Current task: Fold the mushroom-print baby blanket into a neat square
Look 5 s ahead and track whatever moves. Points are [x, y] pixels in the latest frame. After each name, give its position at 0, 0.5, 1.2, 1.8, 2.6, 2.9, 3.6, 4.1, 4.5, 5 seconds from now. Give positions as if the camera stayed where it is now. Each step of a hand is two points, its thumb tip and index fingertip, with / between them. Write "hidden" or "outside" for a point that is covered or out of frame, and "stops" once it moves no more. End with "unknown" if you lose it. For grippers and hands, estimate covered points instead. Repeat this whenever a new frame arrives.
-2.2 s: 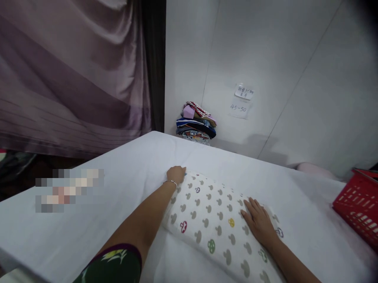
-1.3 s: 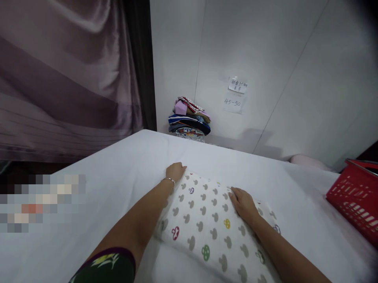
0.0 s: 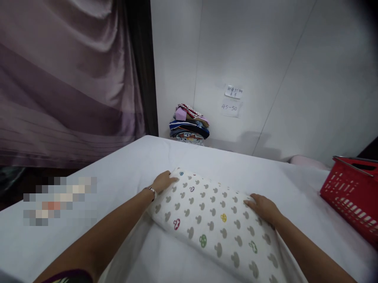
mushroom-print baby blanket: [214, 220] [225, 221] [224, 222] [226, 226] [219, 219] stops
left hand: [178, 178]/[172, 176] [198, 168]/[196, 163] [231, 232]/[229, 214] [230, 205]/[234, 202] [227, 187]/[233, 187] [228, 187]/[235, 188] [229, 188]/[232, 186] [235, 187]/[231, 187] [235, 185]/[234, 184] [233, 187]/[237, 184]
right hand: [247, 200]/[249, 198] [269, 225]/[273, 231] [292, 242]/[300, 235] [287, 259]/[289, 239] [256, 216]/[256, 208] [258, 216]/[256, 210] [258, 218]/[254, 215] [259, 206]/[258, 215] [260, 212]/[260, 213] [261, 214]/[262, 210]

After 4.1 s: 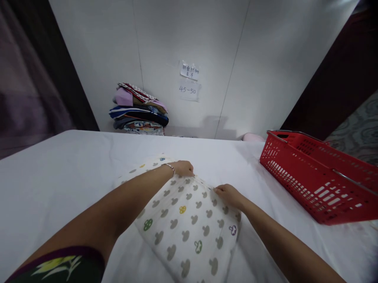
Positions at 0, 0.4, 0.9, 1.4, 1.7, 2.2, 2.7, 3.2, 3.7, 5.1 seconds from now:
left hand: [193, 176]/[191, 177] [194, 175]/[194, 172] [192, 177]/[196, 173] [190, 178]/[196, 174] [190, 178]/[196, 176] [181, 168]/[186, 168] [181, 168]/[185, 169] [181, 163]/[179, 167] [180, 157]/[174, 162] [189, 183]/[189, 172]
right hand: [215, 189]/[215, 198] [217, 193]/[217, 195] [218, 195]/[219, 191] [220, 199]/[217, 192] [208, 210]/[206, 192] [206, 215]/[203, 195] [207, 215]/[203, 195] unknown

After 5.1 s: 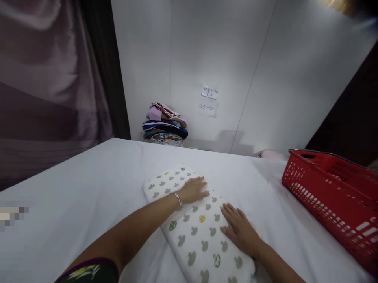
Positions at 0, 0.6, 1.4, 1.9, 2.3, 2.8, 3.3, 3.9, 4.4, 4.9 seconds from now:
mushroom-print baby blanket: [197, 221] [201, 223] [199, 228] [196, 230] [179, 199] [172, 195] [174, 195] [174, 194] [175, 194] [215, 205]
left hand: [208, 194]/[207, 184] outside outside [189, 203]/[194, 198] [160, 185]/[181, 189] [139, 185]/[166, 183] [152, 187]/[152, 184] [147, 187]/[145, 184] [149, 186]/[142, 180] [190, 233]/[187, 228]
right hand: [224, 228]/[221, 209] [259, 237]/[262, 225] [247, 258]/[255, 237] [240, 236]/[247, 213] [182, 166]/[184, 163] [172, 175]/[171, 173] [186, 172]/[190, 169] [185, 169]/[189, 167] [202, 180]/[209, 178] [220, 174]/[226, 168]

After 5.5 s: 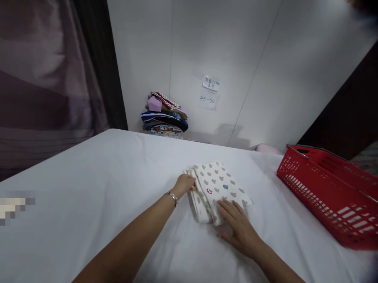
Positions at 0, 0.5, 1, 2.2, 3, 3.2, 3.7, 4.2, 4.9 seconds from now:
mushroom-print baby blanket: [217, 192] [218, 190] [217, 190] [215, 189] [214, 187] [214, 185] [214, 186] [223, 196] [221, 199]
left hand: [196, 181]/[195, 182] [201, 185]/[200, 184] [201, 180]/[200, 177] [195, 175]/[194, 172] [221, 221]/[221, 196] [209, 213]/[220, 201] [200, 214]/[215, 205] [207, 225]/[222, 220] [201, 177]/[199, 170]
right hand: [222, 232]/[216, 208] [207, 202]/[207, 193] [212, 195]/[209, 190] [203, 213]/[194, 213] [237, 203]/[242, 188] [237, 202]/[240, 188] [241, 206]/[237, 191] [253, 218]/[247, 201] [246, 208]/[246, 193]

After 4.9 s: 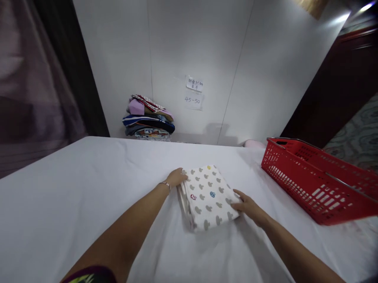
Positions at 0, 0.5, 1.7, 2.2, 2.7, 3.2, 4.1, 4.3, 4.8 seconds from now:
mushroom-print baby blanket: [209, 197] [215, 192] [216, 192] [216, 191] [216, 191] [216, 191] [214, 190] [214, 190] [214, 193]
left hand: [188, 178]/[185, 171] [187, 206]/[181, 194] [195, 211]/[196, 205] [195, 211]/[196, 209] [205, 206]/[209, 206] [201, 214]/[205, 209] [195, 212]/[203, 209] stops
right hand: [233, 203]/[233, 189] [227, 174]/[224, 169] [246, 207]/[245, 196] [247, 207]/[241, 198] [242, 204]/[234, 198] [247, 213]/[238, 203] [244, 210]/[236, 204] [244, 210]/[236, 204] [226, 207]/[221, 192]

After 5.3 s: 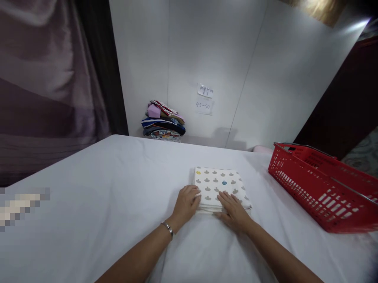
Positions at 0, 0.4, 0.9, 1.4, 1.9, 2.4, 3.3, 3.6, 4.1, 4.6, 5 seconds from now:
left hand: [199, 195]/[202, 193] [210, 204]/[214, 194] [207, 205]/[212, 194] [214, 176]/[208, 168] unknown
right hand: [218, 213]/[217, 196] [221, 207]/[218, 194] [225, 180]/[228, 172] [225, 180]/[227, 172] [223, 180]/[224, 172] [220, 187]/[216, 182] [206, 195]/[201, 193] [205, 200]/[198, 199] [203, 208]/[198, 206] [222, 205]/[218, 197] [236, 199]/[233, 192]

